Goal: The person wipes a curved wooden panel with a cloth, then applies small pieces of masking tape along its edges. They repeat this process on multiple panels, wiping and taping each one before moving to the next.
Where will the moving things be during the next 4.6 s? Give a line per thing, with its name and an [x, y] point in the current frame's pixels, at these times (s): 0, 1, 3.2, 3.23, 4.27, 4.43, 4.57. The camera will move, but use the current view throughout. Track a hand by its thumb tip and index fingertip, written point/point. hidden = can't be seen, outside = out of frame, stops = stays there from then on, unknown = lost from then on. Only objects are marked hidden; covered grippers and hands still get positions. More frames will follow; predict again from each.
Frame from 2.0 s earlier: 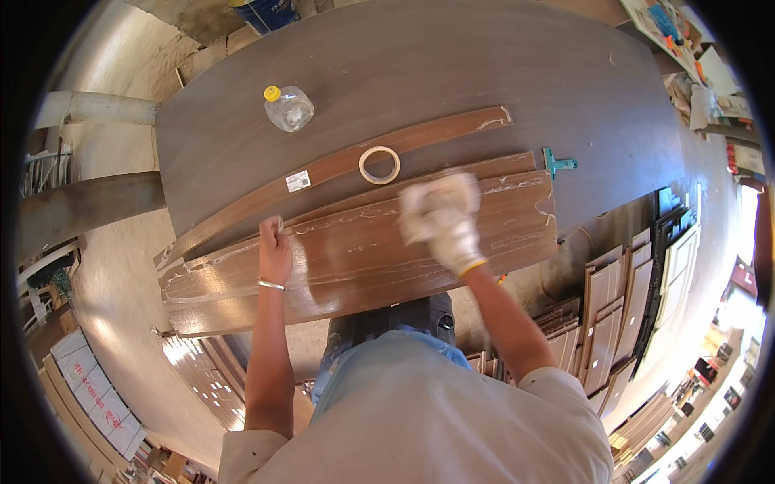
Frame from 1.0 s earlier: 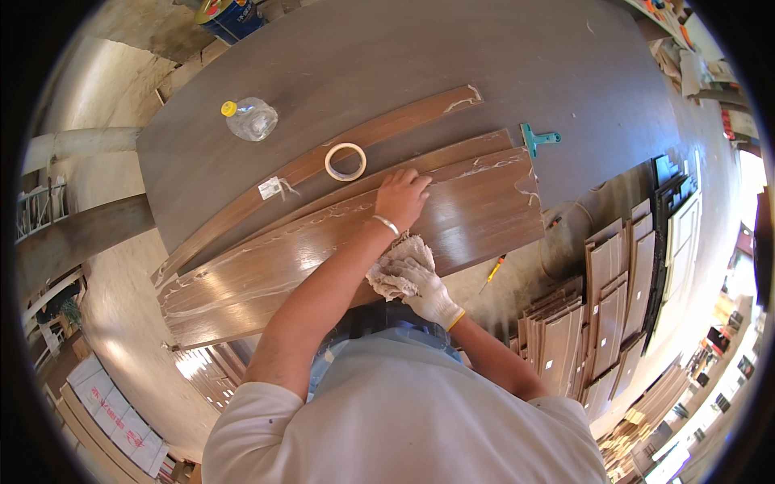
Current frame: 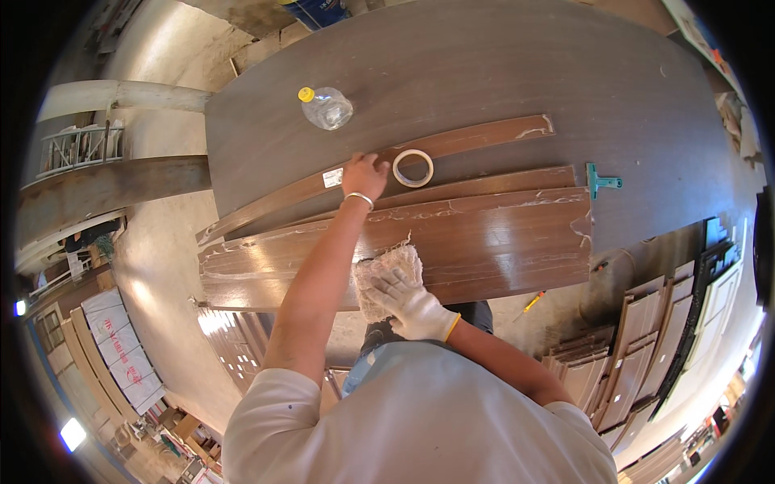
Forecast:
roll of masking tape: [413, 168] [406, 250] [543, 356] [544, 355] [532, 350] [519, 356] [520, 357]
left hand: [383, 165]/[376, 162] [408, 260]/[414, 220] [516, 391]/[520, 394] [516, 391]/[520, 393] [510, 378]/[511, 383] [505, 375]/[509, 379] [501, 365]/[506, 368]
right hand: [394, 320]/[371, 289] [404, 294]/[407, 275] [526, 384]/[535, 389] [526, 384]/[535, 388] [525, 379]/[526, 370] [524, 381]/[516, 359] [524, 381]/[512, 357]

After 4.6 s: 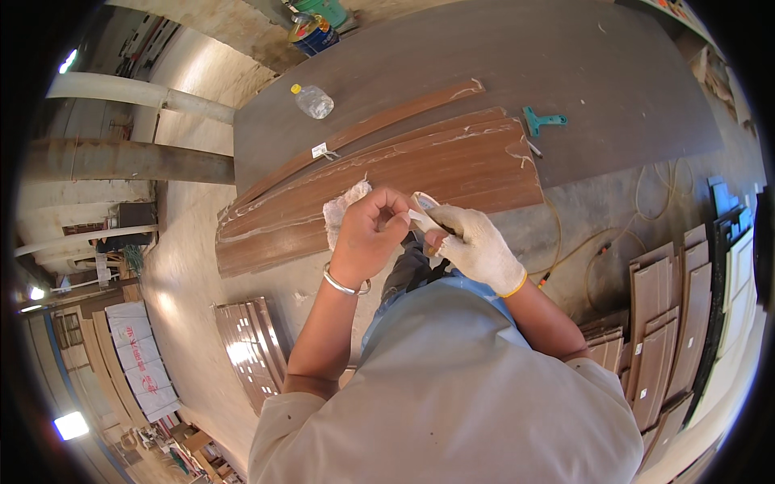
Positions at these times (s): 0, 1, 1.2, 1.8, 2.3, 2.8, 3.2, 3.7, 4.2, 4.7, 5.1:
roll of masking tape: [429, 218] [432, 221] [434, 219] [441, 229] [462, 180] [442, 186] [435, 174] [432, 181] stops
small piece of masking tape: hidden hidden hidden [409, 162] [432, 149] [423, 154] [429, 158] [432, 157] [442, 151] stops
left hand: [403, 217]/[404, 214] [420, 227]/[410, 196] [418, 229]/[418, 209] [419, 164]/[420, 153] [427, 148]/[426, 141] [417, 154]/[417, 144] [422, 159]/[422, 148] [425, 159]/[424, 153] [426, 154]/[424, 146] [437, 152]/[433, 148] [439, 155]/[436, 150]
right hand: [431, 235]/[421, 219] [430, 234]/[426, 228] [427, 236]/[423, 222] [439, 231]/[439, 233] [472, 176]/[468, 167] [449, 163]/[447, 160] [438, 161]/[437, 158] [438, 158]/[439, 155] [451, 152]/[453, 150] stops

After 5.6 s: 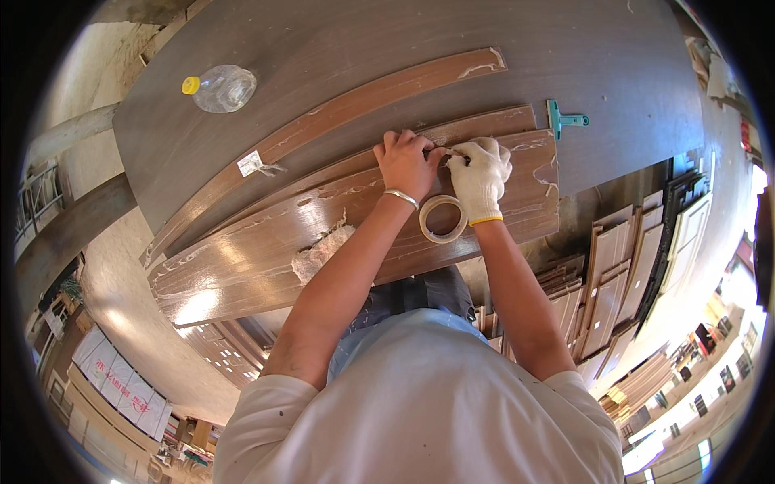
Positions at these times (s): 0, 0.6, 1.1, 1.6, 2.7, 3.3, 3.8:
small piece of masking tape: [444, 151] [446, 153] [444, 154] [443, 152] [429, 142] [425, 135] [421, 129]
left hand: [437, 151]/[430, 150] [432, 155]/[429, 152] [432, 156]/[429, 152] [426, 156]/[424, 155] [421, 144]/[408, 145] [430, 134]/[402, 134] [335, 174]/[327, 165]
right hand: [455, 157]/[456, 152] [464, 157]/[468, 148] [451, 155]/[465, 143] [459, 145]/[475, 137] [448, 140]/[468, 132] [471, 229]/[471, 218] [490, 264]/[488, 254]

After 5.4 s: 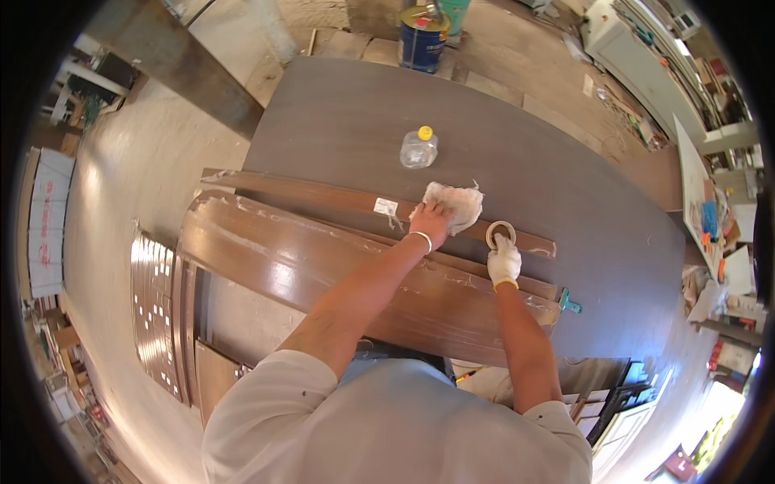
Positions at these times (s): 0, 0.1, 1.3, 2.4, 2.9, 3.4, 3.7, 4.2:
wide brown wooden panel: [345, 269] [345, 269] [352, 269] [234, 408] [237, 403] [248, 423] [247, 438] [253, 438]
left hand: [443, 225]/[446, 207] [441, 232]/[445, 212] [336, 279]/[332, 277] [246, 411]/[232, 394] [247, 416]/[245, 408] [257, 438]/[258, 434] [269, 454]/[272, 450] [281, 454]/[285, 448]
right hand: [494, 249]/[497, 235] [494, 252]/[498, 234] [452, 319]/[450, 299] [335, 442]/[322, 422] [204, 318]/[195, 302] [225, 261]/[237, 254] [224, 304]/[236, 304] [264, 356]/[275, 354]

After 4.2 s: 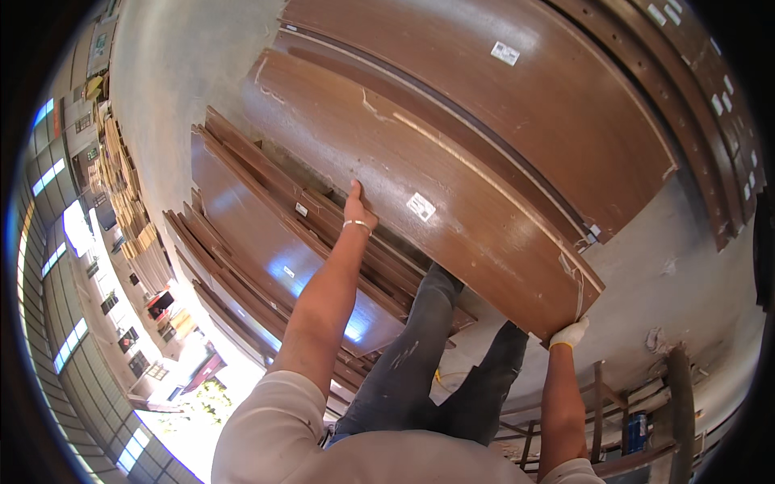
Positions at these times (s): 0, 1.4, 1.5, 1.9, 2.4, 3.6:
wide brown wooden panel: [430, 188] [495, 180] [494, 181] [496, 185] [480, 172] hidden
left hand: [353, 176]/[367, 177] [393, 147]/[391, 159] [391, 146]/[391, 159] [393, 145]/[389, 156] [470, 315]/[472, 307] [576, 462]/[576, 463]
right hand: [588, 315]/[576, 306] [548, 269]/[542, 264] [547, 266]/[544, 261] [544, 267]/[545, 266] [525, 352]/[523, 354] [482, 447]/[487, 438]

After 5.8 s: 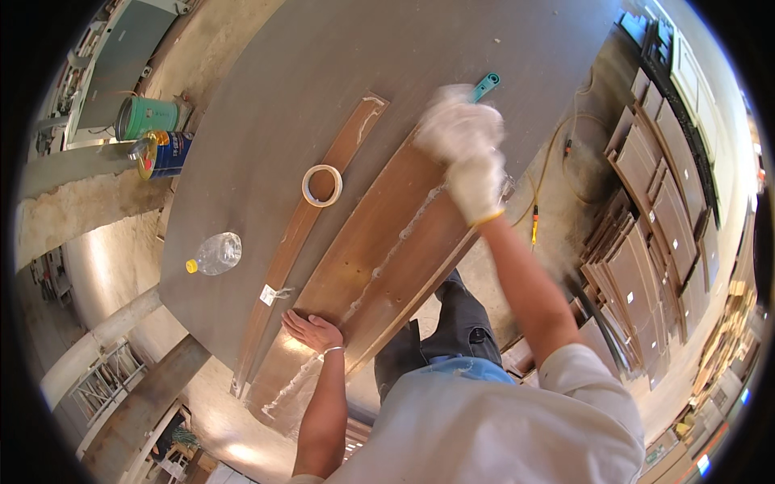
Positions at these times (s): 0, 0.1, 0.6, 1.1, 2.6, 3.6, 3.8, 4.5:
pinkish-white wiping cloth: [457, 123] [367, 225] [413, 139] [450, 217] [453, 308] [451, 304] [452, 303] [442, 296]
left hand: [307, 311]/[287, 307] [307, 313]/[288, 309] [307, 311]/[284, 308] [301, 311]/[280, 308] [484, 189]/[482, 191] [458, 226]/[454, 225] [459, 221]/[457, 221] [527, 288]/[528, 286]
right hand: [449, 160]/[445, 147] [374, 229]/[357, 212] [409, 163]/[404, 156] [451, 237]/[449, 228] [473, 313]/[467, 292] [470, 304]/[466, 284] [470, 305]/[468, 285] [472, 310]/[461, 300]

